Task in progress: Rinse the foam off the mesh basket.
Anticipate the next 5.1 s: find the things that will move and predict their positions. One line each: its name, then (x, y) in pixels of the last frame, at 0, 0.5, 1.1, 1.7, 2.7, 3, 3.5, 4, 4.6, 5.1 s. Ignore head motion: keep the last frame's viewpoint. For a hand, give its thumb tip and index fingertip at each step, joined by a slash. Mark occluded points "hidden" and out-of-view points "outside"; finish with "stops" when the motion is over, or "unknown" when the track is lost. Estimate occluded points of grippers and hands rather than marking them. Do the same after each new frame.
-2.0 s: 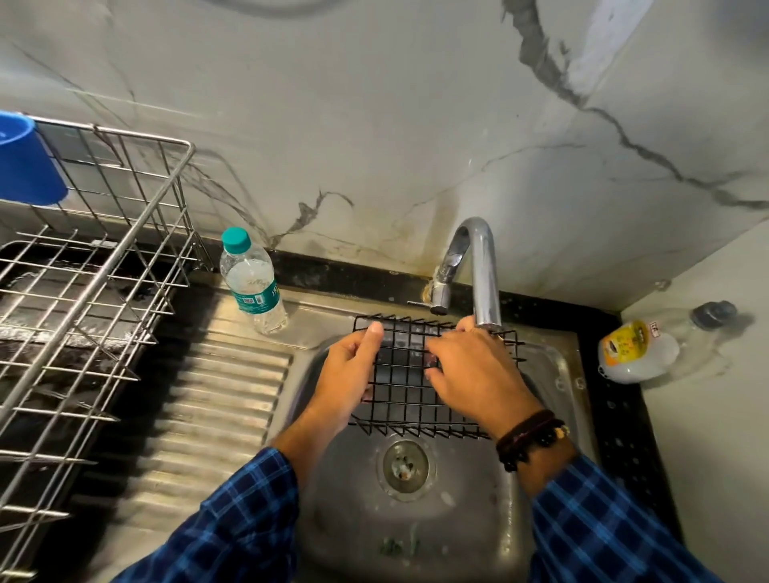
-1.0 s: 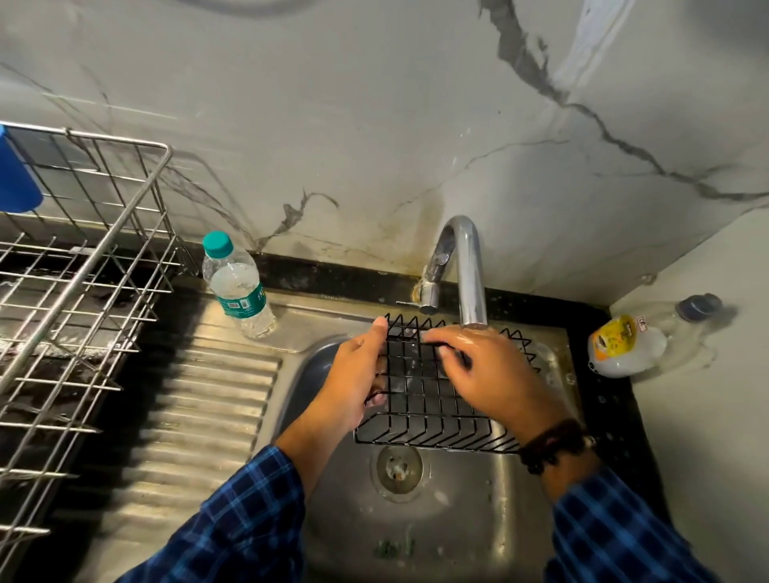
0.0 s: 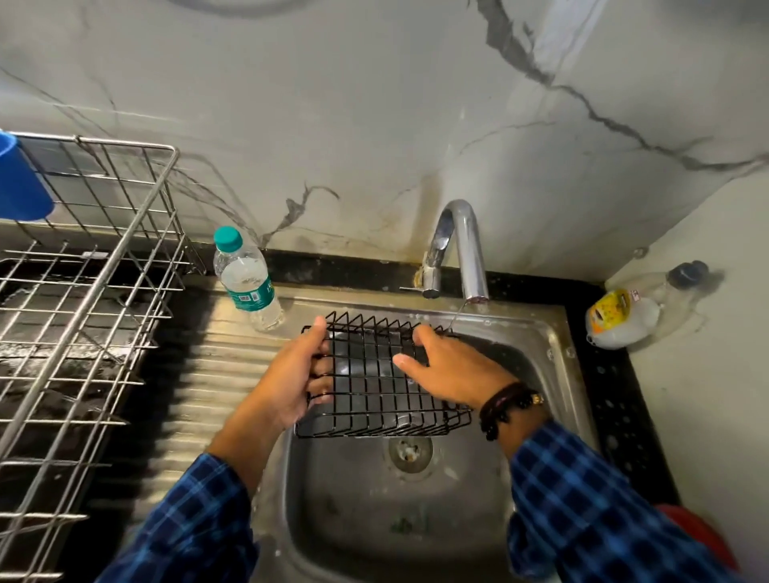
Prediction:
black wire mesh basket: (384, 375) (400, 372) (442, 362) (425, 360) (428, 350) (451, 361) (432, 361) (438, 363) (438, 368) (444, 359)
left hand: (320, 319)/(320, 353) (338, 309)/(342, 319) (359, 294)/(368, 335) (343, 290)/(350, 335) (492, 326)/(470, 331) (478, 329)/(475, 307) (451, 299)/(419, 320) (427, 270)/(421, 308) (424, 303)/(406, 334) (456, 287)/(437, 311)
right hand: (397, 357)/(411, 343) (406, 349)/(422, 320) (425, 373)/(433, 320) (492, 323)/(506, 316) (491, 307)/(441, 337) (487, 347)/(457, 355) (469, 380)/(463, 387) (506, 358)/(485, 365) (517, 309)/(513, 347) (455, 285)/(471, 310)

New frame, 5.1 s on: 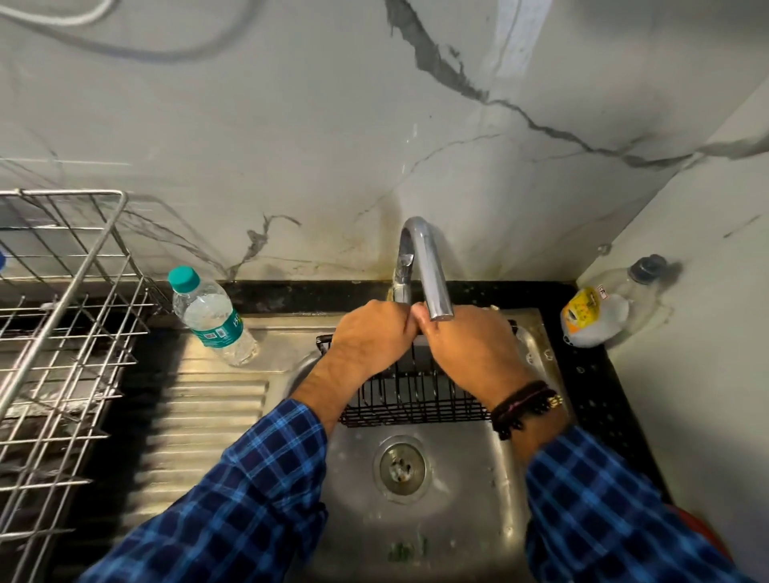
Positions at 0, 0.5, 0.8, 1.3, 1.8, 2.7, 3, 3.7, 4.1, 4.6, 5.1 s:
black wire mesh basket: (415, 379) (407, 379) (419, 384) (414, 383) (419, 387) (423, 369) (409, 377) (419, 396) (409, 382) (412, 374) (421, 381)
left hand: (421, 304)/(405, 329) (369, 281)/(367, 323) (426, 282)/(427, 314) (395, 277)/(399, 319) (414, 304)/(422, 334) (407, 303)/(397, 332) (368, 284)/(365, 323) (416, 316)/(414, 355) (393, 330)/(388, 346) (344, 278)/(335, 314) (336, 316)/(362, 342)
right hand: (416, 303)/(437, 326) (459, 318)/(468, 361) (447, 303)/(431, 328) (490, 318)/(468, 340) (447, 307)/(437, 338) (467, 320)/(476, 358) (461, 342)/(442, 356) (428, 328)/(422, 352) (484, 320)/(461, 343) (506, 348)/(484, 360) (496, 364)/(503, 355)

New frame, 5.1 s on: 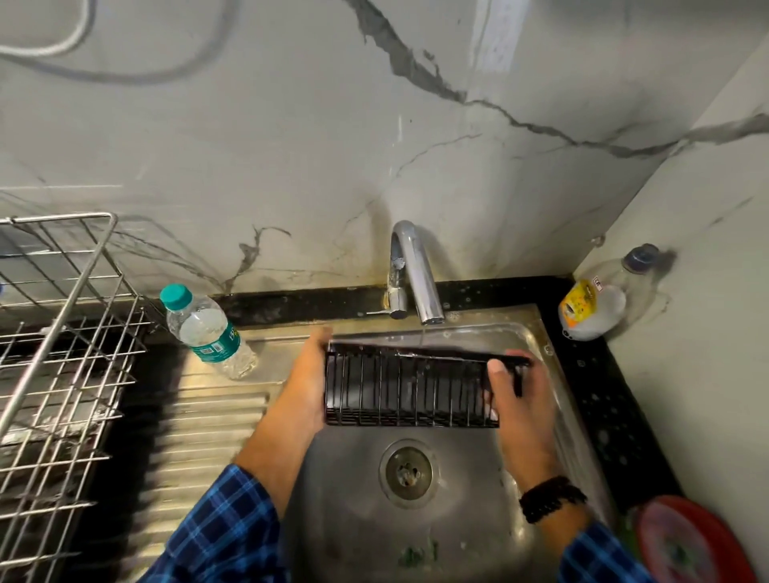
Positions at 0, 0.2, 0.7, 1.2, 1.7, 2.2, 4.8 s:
black wire mesh basket: (418, 385) (430, 391) (436, 379) (488, 460) (456, 417) (413, 385) (479, 355)
left hand: (330, 324)/(358, 349) (365, 371)/(363, 360) (347, 405)/(361, 339) (410, 434)/(435, 383) (365, 420)/(382, 364) (335, 401)/(333, 335) (402, 340)/(437, 345)
right hand: (492, 364)/(500, 354) (525, 377)/(516, 368) (535, 341)/(509, 344) (433, 378)/(428, 376) (461, 360)/(461, 372) (500, 366)/(489, 351) (509, 397)/(517, 393)

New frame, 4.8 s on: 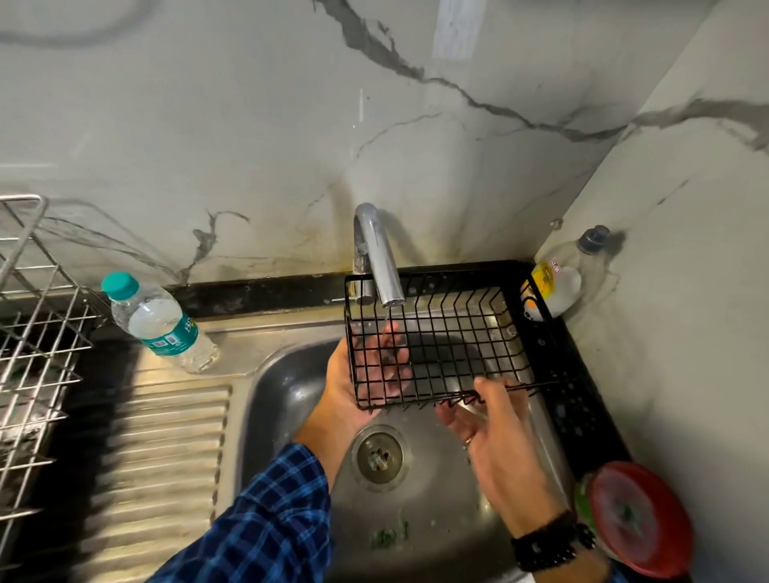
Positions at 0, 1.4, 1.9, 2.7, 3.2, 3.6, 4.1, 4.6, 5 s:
black wire mesh basket: (442, 337) (397, 346) (349, 357) (367, 367) (379, 379) (385, 385) (406, 464) (387, 392) (397, 376)
right hand: (471, 376)/(479, 372) (430, 385)/(433, 383) (394, 372)/(393, 372) (392, 405)/(413, 379) (418, 396)/(424, 371) (503, 359)/(477, 354) (396, 332)/(396, 336) (444, 346)/(461, 343) (464, 320)/(467, 317)

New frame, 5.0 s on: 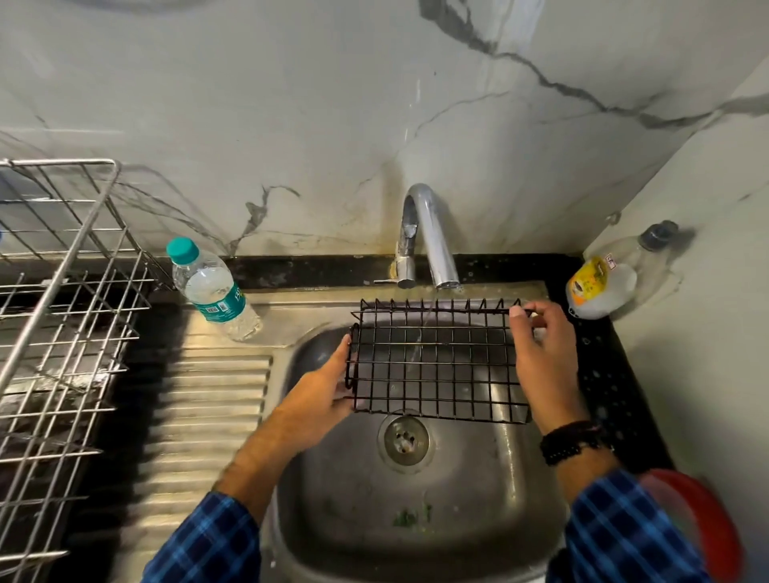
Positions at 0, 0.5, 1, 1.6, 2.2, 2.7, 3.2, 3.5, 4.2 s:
black wire mesh basket: (439, 361) (442, 343) (466, 339) (449, 342) (431, 355) (409, 351) (424, 355) (442, 332) (436, 354)
left hand: (357, 402)/(355, 332) (353, 304)/(374, 321) (380, 311)/(408, 323) (374, 304)/(413, 342) (361, 333)/(389, 369) (314, 328)/(347, 360) (319, 323)/(334, 357) (339, 317)/(355, 340) (345, 324)/(378, 334)
right hand: (513, 309)/(516, 307) (529, 299)/(522, 302) (371, 334)/(372, 296) (397, 317)/(412, 286) (408, 343)/(387, 312) (504, 293)/(476, 303) (462, 317)/(522, 295) (365, 402)/(365, 345) (416, 350)/(415, 332)

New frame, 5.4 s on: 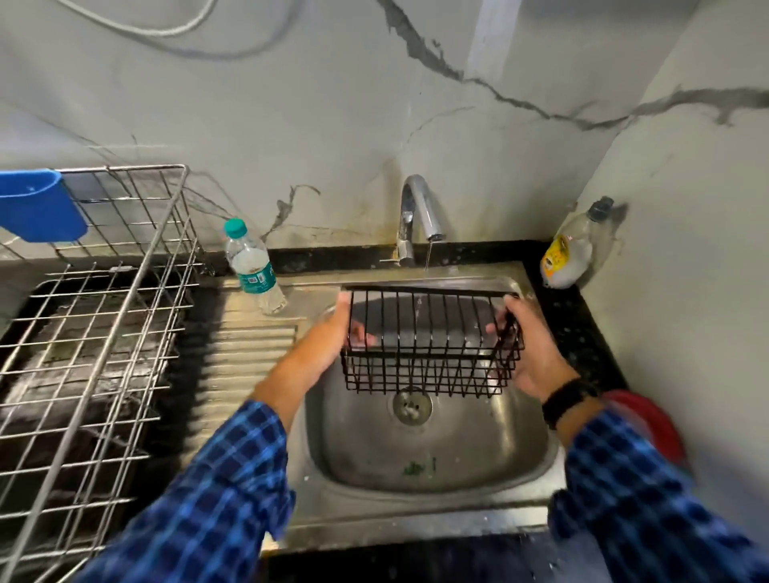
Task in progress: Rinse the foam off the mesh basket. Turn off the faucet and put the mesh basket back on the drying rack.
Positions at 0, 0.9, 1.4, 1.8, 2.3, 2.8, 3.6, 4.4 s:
black wire mesh basket: (429, 341) (400, 355) (436, 393) (439, 404) (432, 408) (440, 373) outside outside
left hand: (339, 286)/(371, 330) (331, 350)/(334, 343) (347, 277)/(351, 286) (381, 264)/(386, 257) (405, 270)/(413, 245) (357, 314)/(353, 318) outside outside
right hand: (505, 294)/(492, 315) (509, 365)/(497, 349) (519, 368)/(506, 371) (514, 374)/(501, 376) (511, 378)/(496, 377) (549, 368)/(528, 361) (289, 404)/(241, 397) (1, 385)/(55, 359)

